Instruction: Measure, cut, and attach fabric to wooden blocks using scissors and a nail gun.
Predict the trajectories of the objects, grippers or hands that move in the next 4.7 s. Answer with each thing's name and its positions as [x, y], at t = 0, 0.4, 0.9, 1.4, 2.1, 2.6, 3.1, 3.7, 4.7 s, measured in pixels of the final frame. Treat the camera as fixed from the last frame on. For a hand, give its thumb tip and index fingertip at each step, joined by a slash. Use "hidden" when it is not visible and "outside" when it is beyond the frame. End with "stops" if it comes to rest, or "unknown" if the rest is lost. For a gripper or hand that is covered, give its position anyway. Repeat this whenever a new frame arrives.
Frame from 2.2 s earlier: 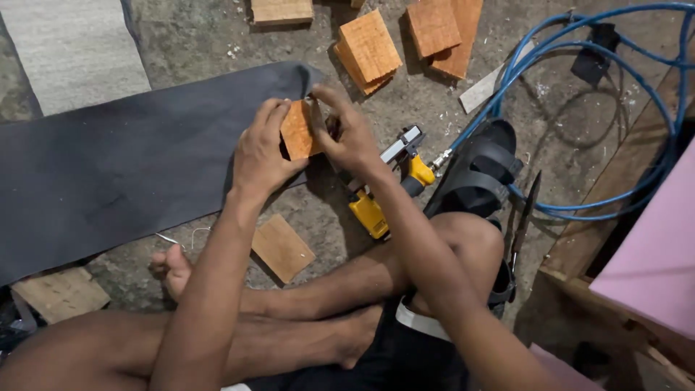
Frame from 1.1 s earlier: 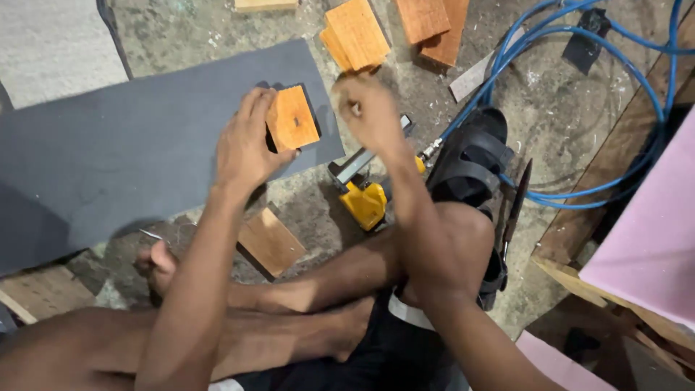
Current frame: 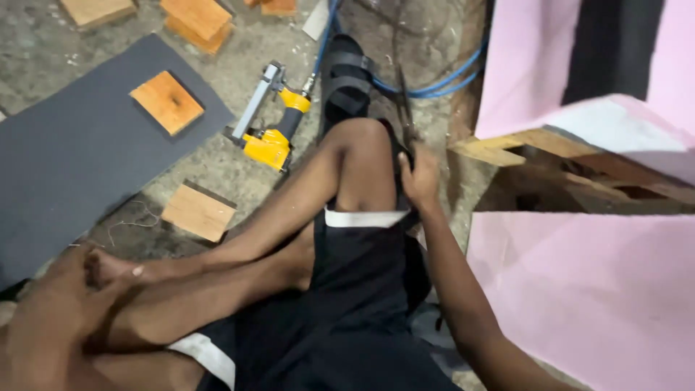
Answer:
long dark gray fabric strip: [81, 163] [81, 163] [81, 163] [81, 163] outside outside outside outside outside
large black-handled scissors: [408, 130] [424, 126] [334, 144] [199, 233] [186, 220] [162, 216] [160, 212] [162, 210] [153, 208]
left hand: [129, 268]/[85, 249] [134, 247]/[82, 222] [160, 202]/[124, 184] [155, 209]/[154, 196] [125, 175]/[106, 175] [119, 163]/[122, 156] [107, 164]/[112, 158] stops
right hand: [402, 158]/[410, 146] [438, 145]/[432, 148] [369, 164]/[352, 161] [216, 245]/[233, 248] [203, 244]/[230, 253] [175, 240]/[197, 245] [171, 238]/[195, 242] [168, 233]/[183, 233] [159, 232]/[175, 233]

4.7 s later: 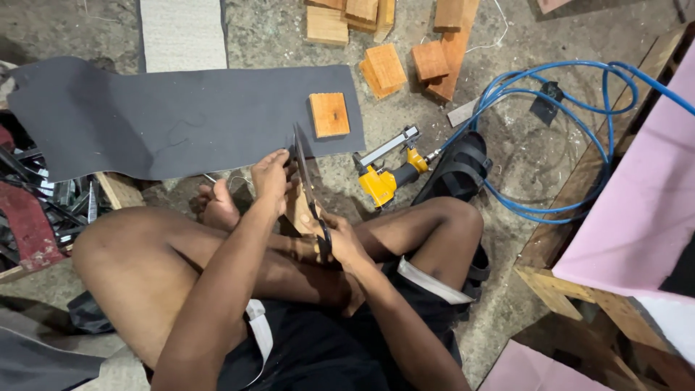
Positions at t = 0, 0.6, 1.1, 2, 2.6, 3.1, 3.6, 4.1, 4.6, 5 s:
long dark gray fabric strip: [187, 122] [189, 122] [192, 123] [183, 119] [189, 121] [203, 124] [211, 120] [206, 123] [205, 122] [196, 105]
large black-handled scissors: [311, 200] [309, 191] [308, 177] [304, 153] [302, 139] [305, 136] [302, 131] [302, 125] [306, 122] [411, 112]
left hand: [285, 154]/[288, 152] [286, 154]/[290, 152] [288, 155]/[290, 152] [288, 153]/[289, 151] [286, 155]/[290, 154] [286, 157]/[292, 153] [290, 157]/[295, 154] [286, 159]/[290, 157] [290, 161]/[294, 159] [337, 156]/[332, 134]
right hand: [304, 219]/[304, 225] [300, 208]/[308, 222] [298, 196]/[304, 206] [296, 175]/[302, 187] [294, 157]/[302, 171] [292, 149]/[303, 166] [292, 147]/[304, 165] [292, 141]/[304, 161] [300, 134]/[309, 150] [394, 132]/[402, 144]

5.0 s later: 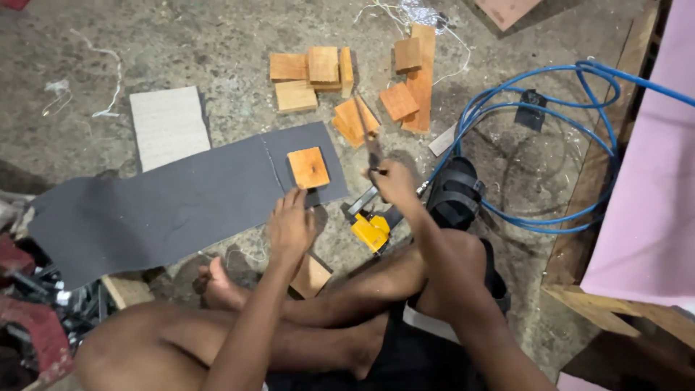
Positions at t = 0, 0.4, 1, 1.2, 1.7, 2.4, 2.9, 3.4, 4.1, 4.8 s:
orange wooden block with a knot: [308, 168] [308, 168] [308, 168] [293, 182] [295, 178] [297, 183] [328, 168] [252, 199] [241, 207] [244, 212]
long dark gray fabric strip: [163, 209] [160, 226] [152, 247] [152, 247] [152, 247] [152, 247] [152, 247] [152, 247] [152, 247] [145, 256]
large black-handled scissors: [372, 150] [386, 141] [376, 153] stops
small dark gray fabric rectangle: [306, 141] [306, 141] [278, 152] [277, 152] [278, 149] [282, 152] [299, 174] [311, 173] stops
left hand: [309, 214]/[300, 194] [272, 207]/[256, 190] [278, 193]/[267, 191] [280, 192]/[254, 179] [289, 183]/[264, 159] [302, 193]/[264, 164] [292, 204]/[278, 173] [303, 287]/[295, 259] [239, 239]/[194, 197] [246, 239]/[211, 204]
right hand: [358, 175]/[371, 183] [369, 170]/[377, 161] [314, 179]/[321, 173] [310, 177]/[316, 161] [306, 190]/[303, 163] [315, 175]/[313, 153] [325, 188]/[324, 139] [256, 219]/[244, 173] [250, 232]/[239, 180] [305, 217]/[319, 187]

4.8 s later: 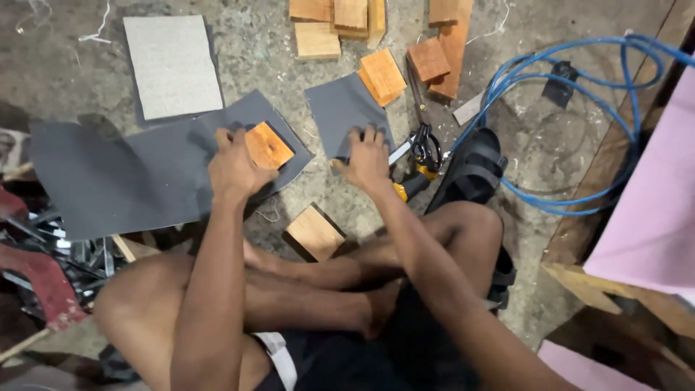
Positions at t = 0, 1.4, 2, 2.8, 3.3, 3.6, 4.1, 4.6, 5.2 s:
orange wooden block with a knot: [266, 147] [332, 232] stops
long dark gray fabric strip: [163, 174] [185, 172] [221, 158] [215, 142] [215, 142] [215, 142] [215, 142] [195, 159] [193, 158]
small dark gray fabric rectangle: [347, 114] [387, 131] [437, 134] [317, 119] [284, 131] [287, 129] stops
left hand: [274, 172]/[242, 130] [269, 119]/[245, 78] [300, 112]/[290, 98] [289, 121]/[275, 117] [261, 133]/[255, 133] [268, 140]/[256, 134] [273, 143]/[258, 133] [276, 160]/[251, 141] [272, 159]/[253, 129]
right hand: [336, 161]/[355, 131] [441, 131]/[433, 116] [444, 116]/[447, 105] [315, 173]/[313, 164] [321, 166]/[340, 145] [326, 168]/[339, 148] [359, 153]/[367, 138] [396, 157]/[415, 140] [398, 155]/[418, 143]

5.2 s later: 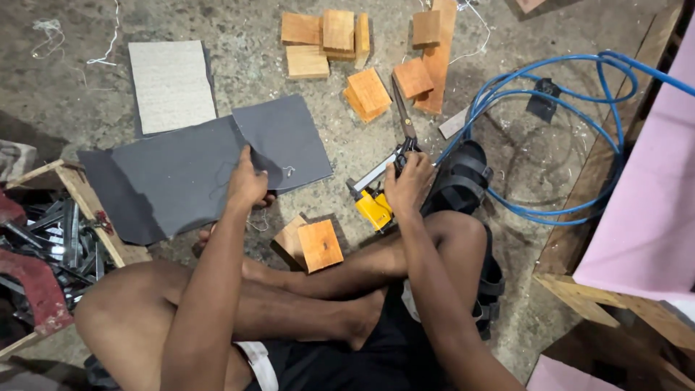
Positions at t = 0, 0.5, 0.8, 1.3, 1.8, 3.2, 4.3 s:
large black-handled scissors: [408, 130] [407, 134] [365, 183] [253, 297] [248, 293] [244, 273] [242, 264]
left hand: [263, 173]/[244, 145] [263, 204]/[244, 197] [259, 203]/[262, 208] [238, 200]/[237, 206] [233, 200]/[233, 205] [251, 201]/[254, 198] [252, 199]/[255, 198]
right hand: [388, 167]/[406, 155] [407, 157]/[418, 150] [375, 206]/[372, 210] [305, 283]/[313, 302] [294, 288]/[306, 299] [277, 267]/[293, 278] [276, 256]/[291, 264]

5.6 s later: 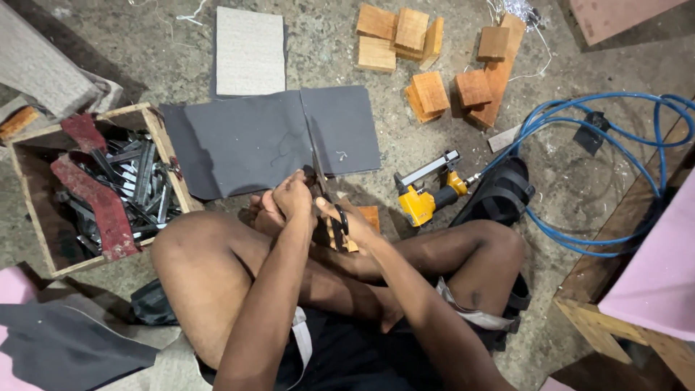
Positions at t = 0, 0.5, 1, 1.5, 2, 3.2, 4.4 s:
long dark gray fabric strip: [248, 141] [247, 144] [244, 142] [244, 143] [246, 142] [241, 144] [224, 125]
large black-handled scissors: [324, 187] [322, 185] [317, 177] [317, 179] [316, 162] [315, 156] [349, 216]
left hand: [300, 172]/[303, 171] [300, 173]/[304, 171] [301, 173]/[305, 170] [301, 173]/[305, 170] [301, 173]/[305, 171] [300, 174]/[307, 172] [247, 141]/[244, 131]
right hand: [321, 203]/[330, 221] [319, 200]/[325, 214] [317, 192]/[322, 212] [316, 194]/[317, 207] [317, 174]/[321, 195] [308, 161]/[312, 177] [359, 158]/[388, 136]

